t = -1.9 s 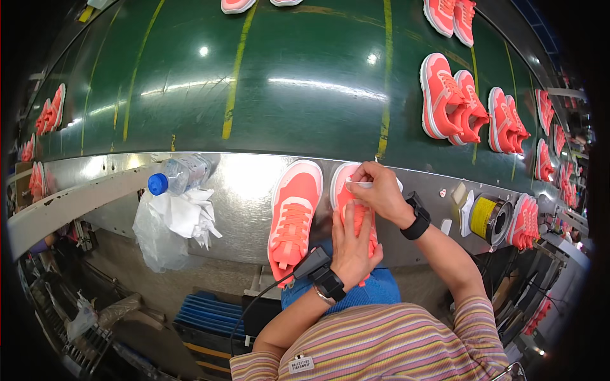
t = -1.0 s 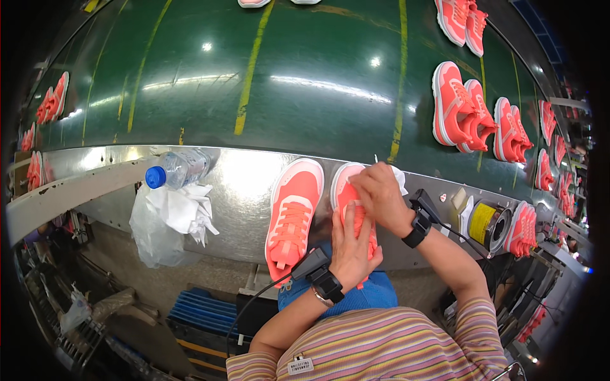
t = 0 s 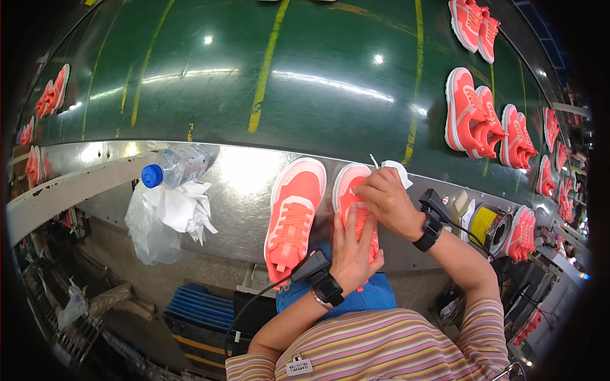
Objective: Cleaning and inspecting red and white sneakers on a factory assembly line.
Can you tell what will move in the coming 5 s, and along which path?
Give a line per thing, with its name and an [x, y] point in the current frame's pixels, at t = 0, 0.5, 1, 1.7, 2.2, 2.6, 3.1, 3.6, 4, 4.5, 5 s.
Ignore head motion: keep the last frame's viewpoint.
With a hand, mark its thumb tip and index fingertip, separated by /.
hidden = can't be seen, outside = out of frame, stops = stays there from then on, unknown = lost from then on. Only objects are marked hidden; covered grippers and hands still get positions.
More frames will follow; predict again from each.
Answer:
coral and white sneaker (left foot): [294, 218] [294, 218] [294, 218] [294, 218] [294, 218] [294, 218] [294, 218] [294, 218] [294, 218] [286, 209] [280, 214]
coral and white sneaker (right foot): [355, 219] [352, 218] [350, 218] [351, 217] [351, 216] [350, 216] [348, 216] [348, 216] [349, 219] [345, 223] [346, 236]
white cleaning cloth: [397, 174] [393, 174] [387, 167] [372, 145] [361, 140] [359, 140] [360, 141] [404, 188] [414, 216] stops
left hand: [377, 252]/[371, 217] [376, 250]/[369, 213] [375, 249]/[369, 212] [374, 249]/[369, 212] [374, 249]/[369, 215] [372, 247]/[368, 213] [370, 248]/[369, 217] [367, 247]/[366, 217] [343, 276]/[338, 238] [274, 238]/[277, 223] [265, 241]/[268, 229]
right hand: [364, 200]/[360, 193] [356, 187]/[358, 184] [355, 190]/[354, 185] [360, 182]/[352, 180] [365, 185]/[357, 182] [356, 183]/[346, 182] [380, 181]/[370, 180] [412, 178]/[412, 175] [413, 219]/[418, 200] [344, 245]/[345, 226] [344, 256]/[349, 238]

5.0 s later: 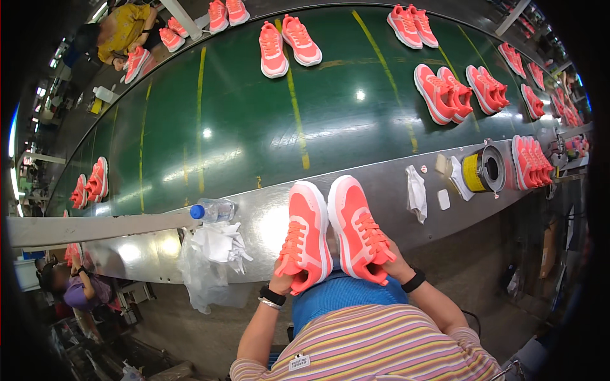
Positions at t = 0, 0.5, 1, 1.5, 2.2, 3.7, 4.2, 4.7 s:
coral and white sneaker (left foot): [306, 234] [296, 233] [296, 241] [297, 238] [292, 261] [304, 265] stops
coral and white sneaker (right foot): [358, 229] [359, 228] [353, 227] [352, 226] [352, 213] stops
white cleaning cloth: [416, 193] [416, 193] [416, 193] [416, 193] [413, 191] [285, 212] [289, 227] [289, 225]
left hand: [298, 259]/[299, 249] [292, 258]/[280, 232] [287, 263]/[289, 250] [289, 257]/[292, 247] [285, 282]/[288, 269] [296, 275]/[307, 267] stops
right hand: [369, 252]/[367, 234] [371, 251]/[375, 218] [369, 248]/[363, 233] [367, 242]/[361, 229] [414, 186]/[418, 175] [299, 211]/[300, 210] [308, 245]/[306, 245] [302, 228]/[301, 226]

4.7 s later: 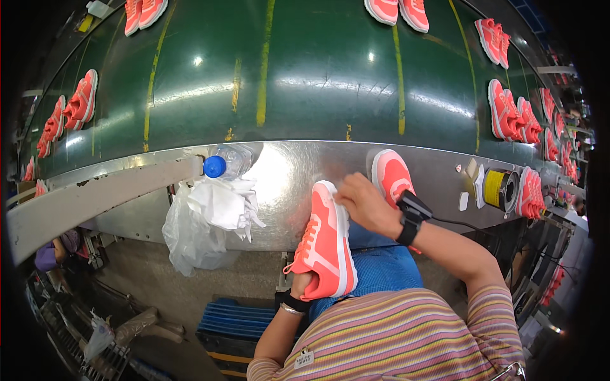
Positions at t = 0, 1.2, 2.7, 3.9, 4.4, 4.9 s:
coral and white sneaker (left foot): [325, 243] [331, 245] [329, 249] [317, 218] [315, 215] [314, 207]
coral and white sneaker (right foot): [396, 190] [396, 190] [396, 190] [396, 190] [397, 199] [403, 217]
white cleaning cloth: [339, 201] [344, 207] [350, 232] [443, 175] [451, 184] [451, 184]
left hand: [313, 252]/[323, 242] [327, 268]/[332, 256] [327, 264]/[333, 252] [306, 232]/[319, 213] [304, 240]/[313, 223] [304, 228]/[309, 213]
right hand: [341, 201]/[338, 197] [322, 189]/[332, 186] [335, 226]/[344, 222] [436, 179]/[448, 165] [394, 220]/[391, 194] [402, 233]/[394, 207]

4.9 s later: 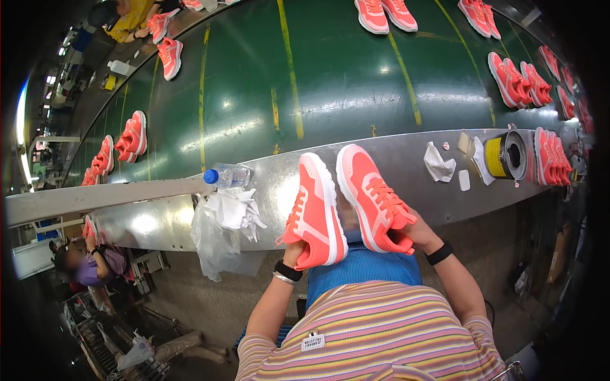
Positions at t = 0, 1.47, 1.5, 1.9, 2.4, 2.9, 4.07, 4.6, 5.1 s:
coral and white sneaker (left foot): [315, 213] [324, 196] [324, 196] [324, 191] stops
coral and white sneaker (right foot): [373, 200] [366, 190] [366, 190] [369, 188] [357, 195] [376, 187] stops
small white eraser pad: [464, 180] [464, 180] [464, 180] [464, 180] [456, 180] [432, 197] [400, 184] [400, 196] [400, 189]
left hand: [302, 230]/[310, 218] [310, 206]/[301, 190] [308, 205]/[301, 190] [331, 223]/[323, 205] [365, 244]/[359, 230] [390, 216]/[381, 219] [387, 229]/[380, 232] [388, 228]/[380, 232] [391, 225]/[384, 230]
right hand: [390, 222]/[384, 200] [388, 193]/[387, 179] [388, 190]/[386, 178] [416, 183]/[412, 178] [455, 189]/[462, 184] [431, 193]/[431, 187] [389, 191]/[392, 192] [390, 201]/[395, 201] [389, 194]/[395, 194]

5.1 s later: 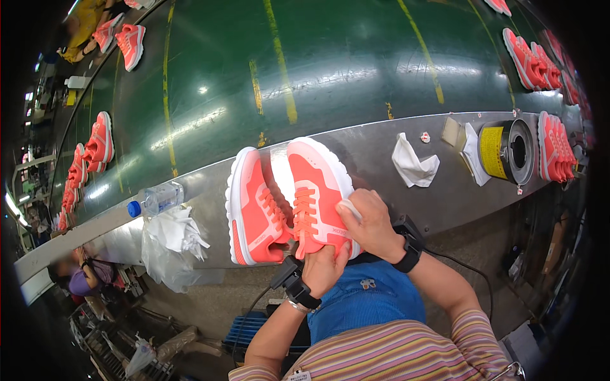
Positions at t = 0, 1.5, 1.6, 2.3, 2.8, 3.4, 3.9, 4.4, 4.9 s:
small white eraser pad: [350, 209] [349, 187] [352, 192] [340, 187] [370, 162] [341, 205] [341, 184] [345, 188] [353, 209]
left hand: [348, 244]/[339, 248] [347, 244]/[337, 252] [346, 244]/[336, 253] [343, 245]/[336, 251] [338, 246]/[328, 259] [340, 244]/[331, 254] [346, 238]/[335, 247] [348, 236]/[336, 248] [347, 237]/[332, 255]
right hand: [340, 208]/[349, 207] [339, 194]/[347, 198] [340, 198]/[349, 202] [332, 194]/[343, 200] [361, 160]/[361, 168] [333, 207]/[345, 211] [332, 188]/[343, 195] [337, 192]/[346, 199] [340, 208]/[346, 209]

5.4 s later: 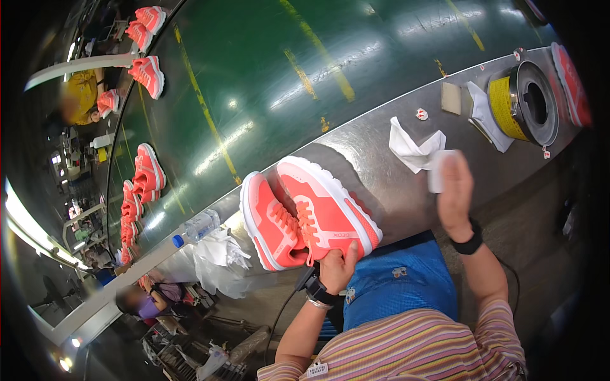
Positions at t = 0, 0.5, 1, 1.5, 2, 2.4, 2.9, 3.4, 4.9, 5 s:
coral and white sneaker (right foot): [326, 211] [326, 211] [326, 208] [322, 215] [320, 213] [334, 199] [328, 202] [329, 201] stops
white cleaning cloth: [415, 147] [415, 147] [415, 147] [428, 159] [533, 120] [553, 130] [351, 224] [342, 207] [344, 207] [342, 197]
small white eraser pad: [438, 171] [463, 154] stops
left hand: [353, 243]/[348, 259] [353, 246]/[349, 255] [350, 247]/[348, 255] [339, 243]/[337, 252] [334, 240]/[333, 246] [360, 235]/[351, 248] [364, 236]/[357, 239] stops
right hand: [444, 155]/[437, 164] [463, 154]/[470, 136] [382, 257]/[376, 245] [435, 141]/[432, 132] [534, 107]/[532, 101] [547, 116]/[545, 102] [351, 222]/[344, 218] [345, 214]/[340, 209] [345, 210]/[341, 204] [343, 205]/[340, 198]

